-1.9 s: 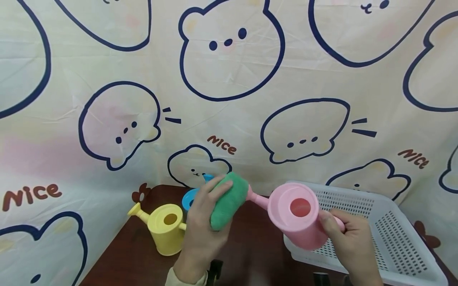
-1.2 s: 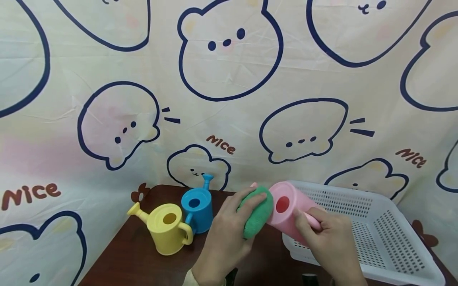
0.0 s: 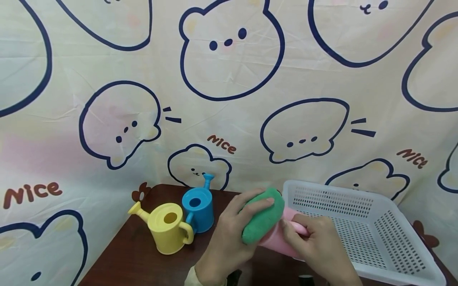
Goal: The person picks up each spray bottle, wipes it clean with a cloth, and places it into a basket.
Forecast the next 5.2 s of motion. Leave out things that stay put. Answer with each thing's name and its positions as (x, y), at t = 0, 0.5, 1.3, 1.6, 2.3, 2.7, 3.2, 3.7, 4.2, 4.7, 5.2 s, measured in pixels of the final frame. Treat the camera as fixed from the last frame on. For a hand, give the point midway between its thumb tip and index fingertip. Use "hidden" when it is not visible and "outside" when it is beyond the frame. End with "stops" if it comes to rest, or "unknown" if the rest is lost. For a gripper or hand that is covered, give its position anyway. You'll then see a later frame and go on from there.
pink watering can: (279, 234) (298, 213) (294, 212) (297, 207) (306, 184) (321, 179) (307, 178) (306, 183) (306, 185) (318, 181) (317, 181)
green cleaning cloth: (263, 215) (269, 224) (265, 217) (271, 221) (290, 234) (291, 234) (282, 225) (262, 209) (251, 200) (271, 208) (278, 216)
left hand: (265, 218) (271, 224) (268, 217) (277, 224) (296, 237) (296, 236) (284, 223) (261, 205) (250, 196) (270, 208) (278, 215)
right hand: (285, 232) (301, 220) (302, 211) (306, 210) (340, 205) (354, 205) (337, 200) (332, 200) (334, 200) (345, 202) (344, 202)

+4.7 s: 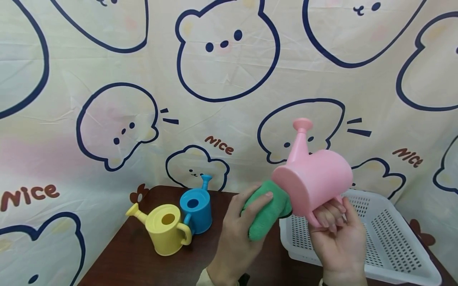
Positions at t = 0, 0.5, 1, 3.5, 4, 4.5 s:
green cleaning cloth: (267, 208) (274, 216) (268, 214) (248, 218) (238, 220) (223, 218)
left hand: (266, 207) (274, 214) (266, 212) (258, 208) (242, 209) (232, 203)

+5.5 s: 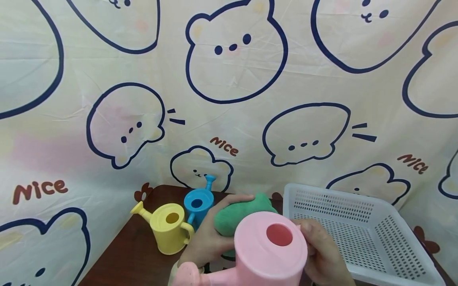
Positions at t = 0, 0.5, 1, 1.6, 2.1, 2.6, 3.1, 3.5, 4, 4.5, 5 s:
pink watering can: (270, 254) (302, 225) (319, 208) (325, 220) (315, 228) (313, 228) (316, 224) (311, 223) (306, 212) stops
yellow watering can: (170, 228) (170, 228) (170, 228) (170, 228) (170, 228) (170, 228) (170, 228) (170, 228) (170, 228) (170, 228) (144, 199)
green cleaning cloth: (240, 213) (238, 240) (247, 224) (232, 207) (222, 202) (213, 199) (211, 198) (195, 194) (174, 193) (184, 193) (184, 193)
left hand: (249, 214) (256, 224) (247, 214) (231, 195) (220, 190) (210, 185) (209, 184) (193, 182) (170, 179) (179, 179) (178, 178)

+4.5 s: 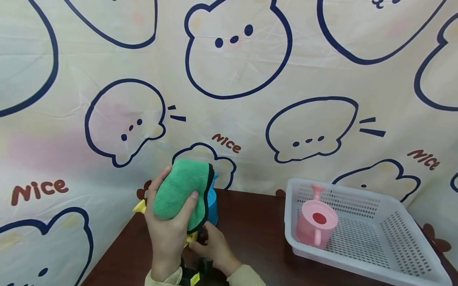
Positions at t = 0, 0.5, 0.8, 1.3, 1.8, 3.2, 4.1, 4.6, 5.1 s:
yellow watering can: (142, 207) (140, 204) (143, 202) (138, 216) (205, 233) (291, 191) (278, 199) (282, 200) (288, 197)
green cleaning cloth: (184, 193) (184, 194) (186, 193) (181, 195) (171, 199) (225, 192) (236, 194) (243, 196) (249, 200)
left hand: (179, 179) (178, 178) (180, 179) (175, 180) (166, 184) (222, 183) (235, 187) (244, 190) (253, 195)
right hand: (188, 232) (184, 229) (176, 236) (177, 238) (215, 225) (322, 197) (307, 202) (310, 203) (317, 201)

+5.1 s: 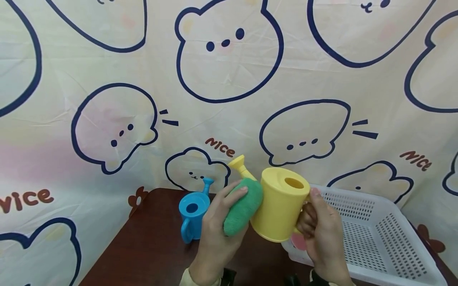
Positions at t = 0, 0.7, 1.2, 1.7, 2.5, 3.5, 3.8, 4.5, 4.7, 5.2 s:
yellow watering can: (280, 204) (291, 200) (298, 197) (300, 194) (288, 196) (283, 201) (287, 200) (305, 193) (306, 193) (299, 195)
green cleaning cloth: (243, 206) (251, 211) (253, 212) (252, 212) (247, 208) (251, 209) (256, 212) (267, 222) stops
left hand: (246, 201) (254, 209) (257, 211) (254, 209) (250, 201) (251, 203) (257, 208) (270, 222) (271, 224) (269, 218)
right hand: (311, 205) (322, 205) (330, 203) (330, 205) (312, 207) (308, 206) (311, 206) (327, 206) (327, 206) (319, 206)

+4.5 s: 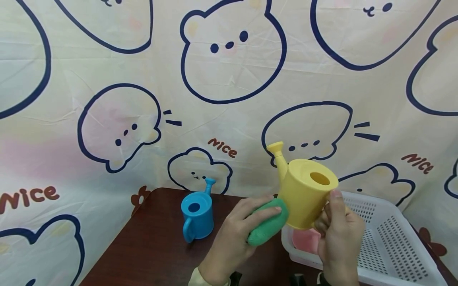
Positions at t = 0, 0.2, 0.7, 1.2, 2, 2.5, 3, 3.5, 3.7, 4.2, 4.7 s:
yellow watering can: (306, 193) (308, 193) (301, 196) (286, 202) (279, 208) (282, 195) (304, 185) (304, 180) (299, 178) (287, 179) (283, 188)
green cleaning cloth: (268, 222) (269, 223) (269, 219) (258, 210) (259, 209) (269, 216) (277, 225) (273, 217) (272, 216) (264, 210) (258, 207)
left hand: (272, 222) (272, 223) (271, 218) (258, 203) (259, 202) (271, 214) (281, 224) (274, 214) (273, 211) (264, 202) (258, 199)
right hand: (328, 206) (329, 206) (320, 206) (302, 208) (292, 208) (295, 205) (320, 200) (313, 199) (304, 199) (286, 203) (281, 205)

